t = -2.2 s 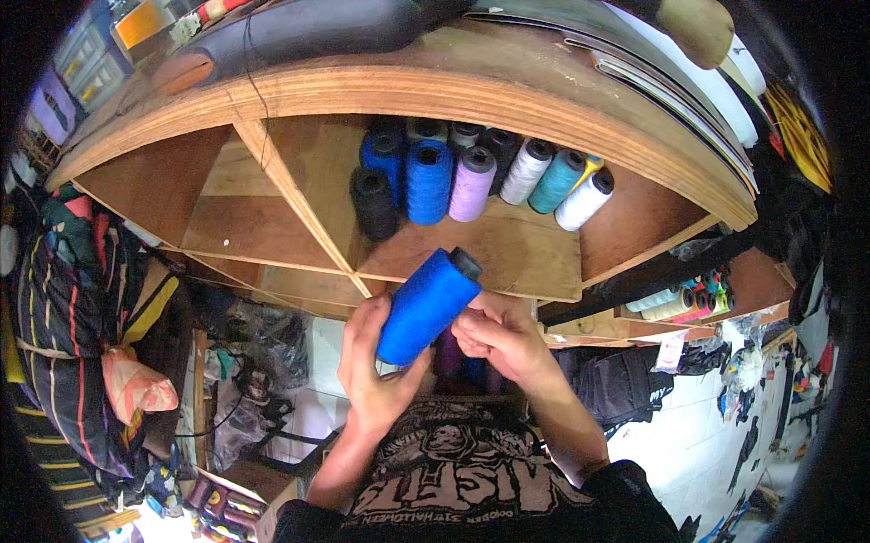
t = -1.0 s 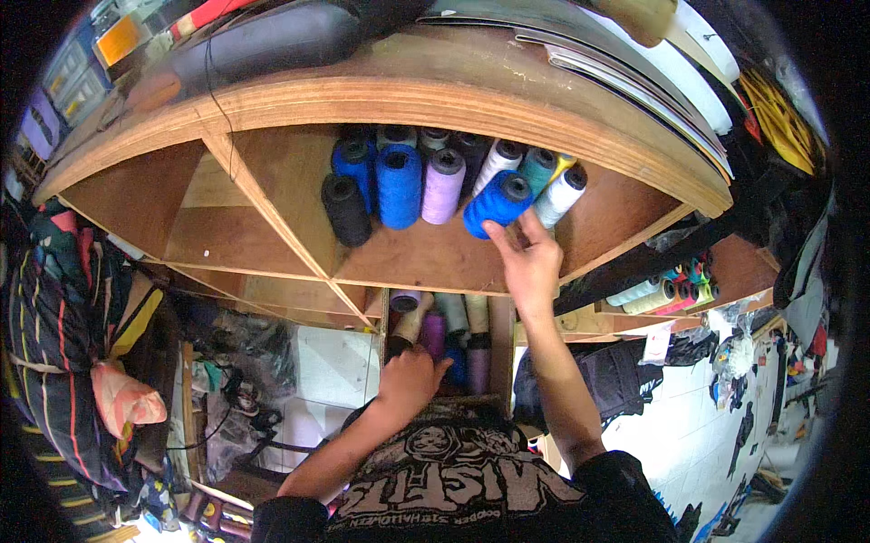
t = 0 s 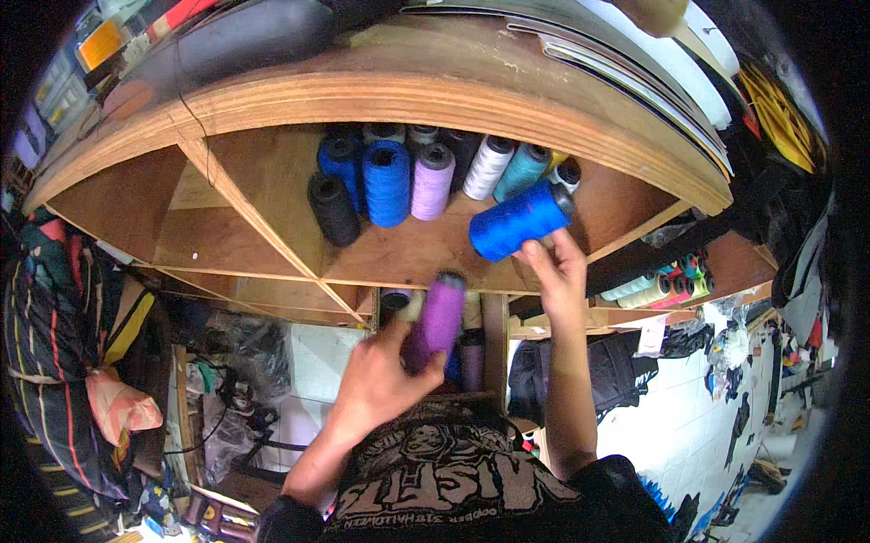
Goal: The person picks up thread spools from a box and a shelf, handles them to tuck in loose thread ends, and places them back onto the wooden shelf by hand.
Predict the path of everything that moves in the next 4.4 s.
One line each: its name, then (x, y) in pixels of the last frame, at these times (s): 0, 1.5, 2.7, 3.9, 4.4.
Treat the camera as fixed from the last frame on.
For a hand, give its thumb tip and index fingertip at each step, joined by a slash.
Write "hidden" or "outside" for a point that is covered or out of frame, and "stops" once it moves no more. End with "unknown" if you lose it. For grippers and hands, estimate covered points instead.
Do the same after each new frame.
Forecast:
dark purple thread spool: (436, 323) (434, 295) (426, 318) (374, 288) (376, 285)
left hand: (440, 357)/(417, 330) (440, 347)/(440, 301) (423, 355)/(434, 294) (337, 317)/(405, 267) (342, 312)/(402, 263)
right hand: (526, 243)/(527, 217) (469, 291)/(475, 278) (439, 301)/(449, 285) (459, 325)/(451, 315) (427, 341)/(440, 306)

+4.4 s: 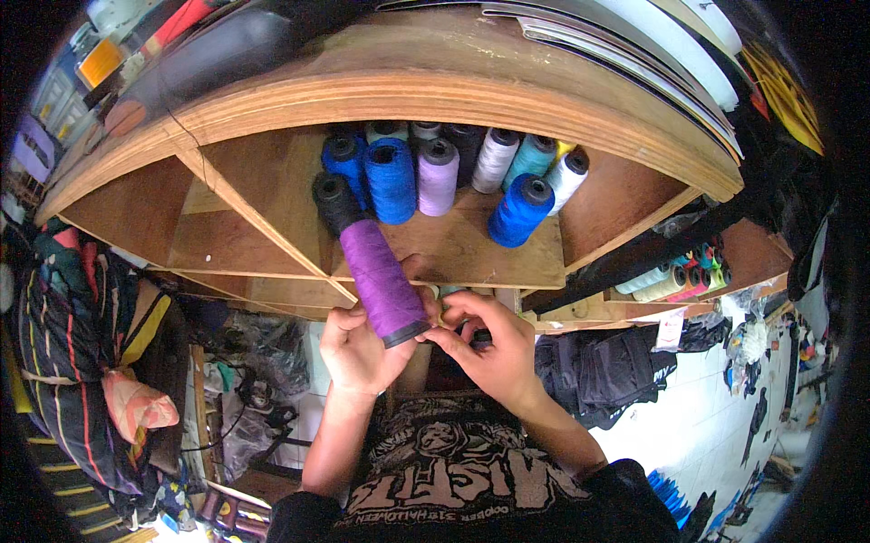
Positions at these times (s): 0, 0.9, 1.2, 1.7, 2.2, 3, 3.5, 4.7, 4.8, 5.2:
blue thread spool: (521, 209) (521, 209) (521, 209) (521, 209) (521, 209) (521, 209) (517, 224) (512, 252) (503, 273) (463, 293)
dark purple thread spool: (383, 282) (445, 395) (408, 278) (405, 269) (408, 275) (442, 253) (480, 220) (476, 179) stops
left hand: (348, 309)/(409, 260) (424, 418)/(436, 297) (417, 322)/(378, 250) (420, 311)/(364, 242) (420, 315)/(374, 248) (445, 295)/(418, 238) (475, 249)/(460, 208) (505, 292)/(476, 221) (498, 326)/(467, 241) (466, 339)/(423, 266)
right hand: (435, 337)/(447, 302) (456, 331)/(448, 315) (423, 298)/(427, 285) (445, 279)/(441, 260) (400, 312)/(392, 264) (497, 257)/(508, 216) (497, 228)/(497, 187) (548, 276)/(554, 207) (550, 296)/(555, 217) (512, 300)/(514, 278)

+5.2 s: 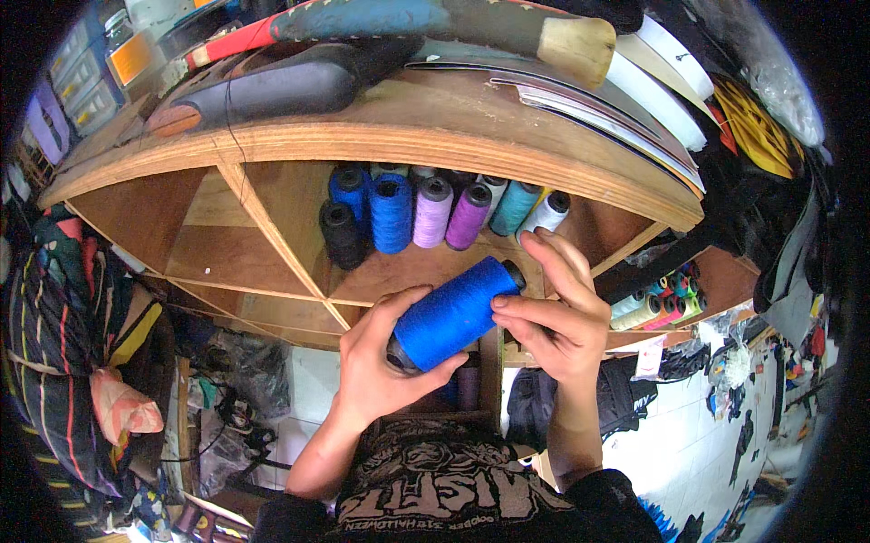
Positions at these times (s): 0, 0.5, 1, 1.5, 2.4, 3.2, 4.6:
blue thread spool: (455, 315) (444, 301) (455, 300) (435, 303) (514, 232) (506, 229) (506, 229)
lavender thread spool: hidden hidden hidden hidden (395, 322) hidden (412, 373)
left hand: (457, 357)/(421, 289) (448, 337)/(413, 281) (455, 338)/(428, 281) (440, 339)/(407, 290) (407, 357)/(404, 343) (413, 329)/(409, 316) (387, 396)/(380, 351)
right hand: (499, 321)/(502, 300) (542, 306)/(540, 304) (480, 318)/(477, 300) (565, 291)/(553, 291) (510, 241)/(536, 205) (467, 311)/(470, 272) (453, 370)/(455, 338)

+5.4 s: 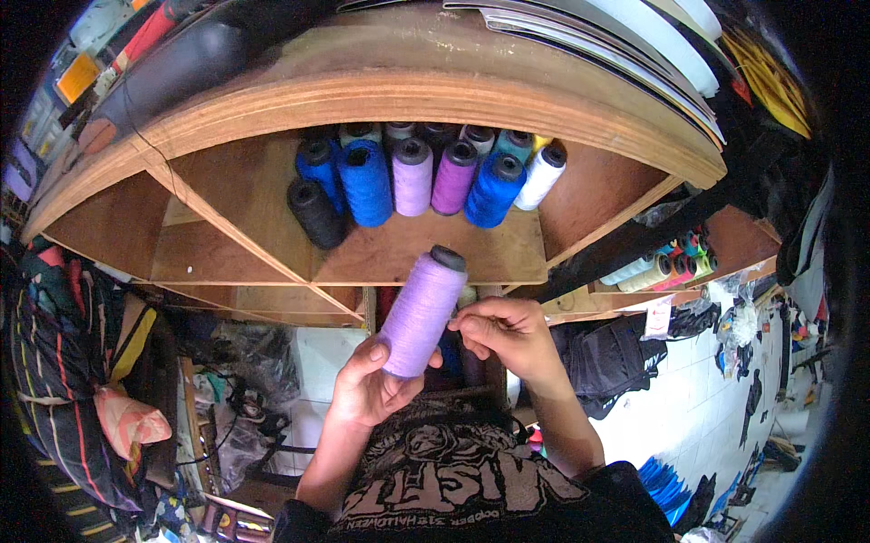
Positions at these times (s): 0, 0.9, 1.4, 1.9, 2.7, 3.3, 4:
lavender thread spool: (421, 312) (419, 299) (415, 291) (446, 313) (446, 300) (449, 289) (449, 292)
left hand: (374, 345)/(423, 325) (365, 321)/(428, 307) (412, 343)/(372, 280) (418, 340)/(413, 319) (440, 349)/(405, 295) (449, 343)/(394, 294) (448, 338)/(400, 311)
right hand: (460, 326)/(451, 327) (449, 311)/(445, 293) (529, 297)/(538, 278) (487, 326)/(493, 257) (489, 312)/(497, 286) (547, 271)/(539, 271) (511, 291)/(509, 271)

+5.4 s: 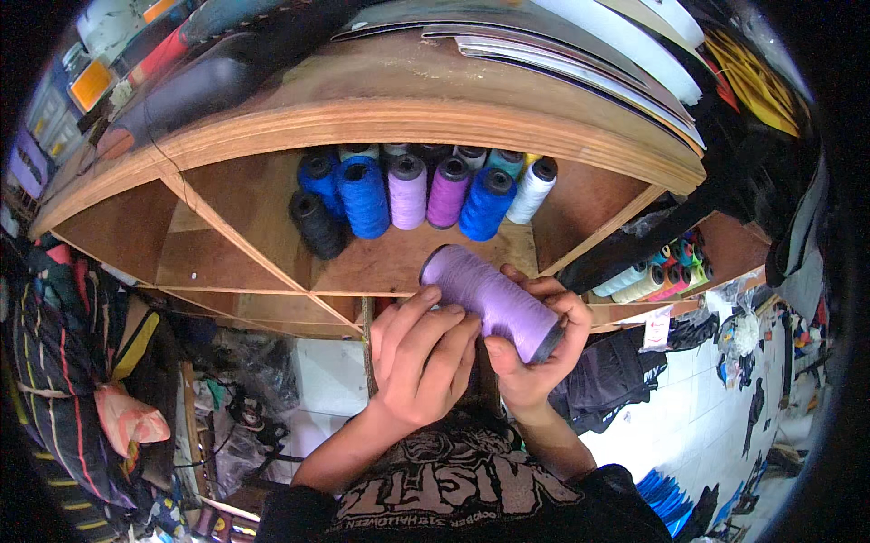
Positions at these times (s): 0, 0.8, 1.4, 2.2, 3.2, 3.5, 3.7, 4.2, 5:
lavender thread spool: (491, 303) (531, 228) (529, 217) stops
cream thread spool: hidden (400, 325) (400, 325) (397, 326) (395, 371) (389, 349) (394, 356) (373, 369) (380, 357)
left hand: (465, 330)/(468, 315) (515, 258)/(507, 238) (505, 260)/(507, 247) (353, 331)/(359, 322) (347, 342)/(379, 319) (339, 338)/(354, 311) (346, 341)/(364, 313) (317, 349)/(359, 306) (325, 347)/(347, 293)
right hand: (482, 346)/(549, 301) (520, 276)/(551, 240) (516, 282)/(528, 248) (390, 342)/(405, 322) (435, 411)/(412, 362) (405, 385)/(407, 335) (423, 350)/(423, 337) (539, 342)/(546, 324) (421, 344)/(421, 340)

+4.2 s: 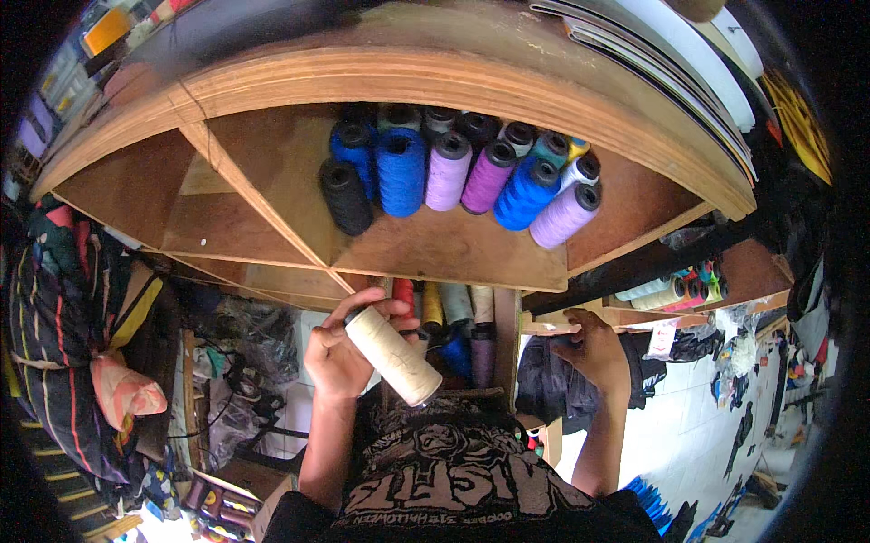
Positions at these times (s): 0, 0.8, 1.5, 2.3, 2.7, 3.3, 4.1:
cream thread spool: (391, 356) (402, 344) (389, 355) (388, 369) (403, 358) (404, 329) (393, 339)
left hand: (334, 331)/(382, 288) (344, 331)/(371, 274) (320, 326)/(363, 265) (328, 309)/(372, 283) (364, 293)/(393, 250) (390, 306)/(393, 265) (391, 335)/(389, 267)
right hand: (556, 339)/(564, 322) (444, 333)/(444, 329) (536, 350)/(541, 318) (436, 368)/(431, 375) (429, 356)/(418, 356) (441, 342)/(444, 335) (414, 365)/(410, 330)

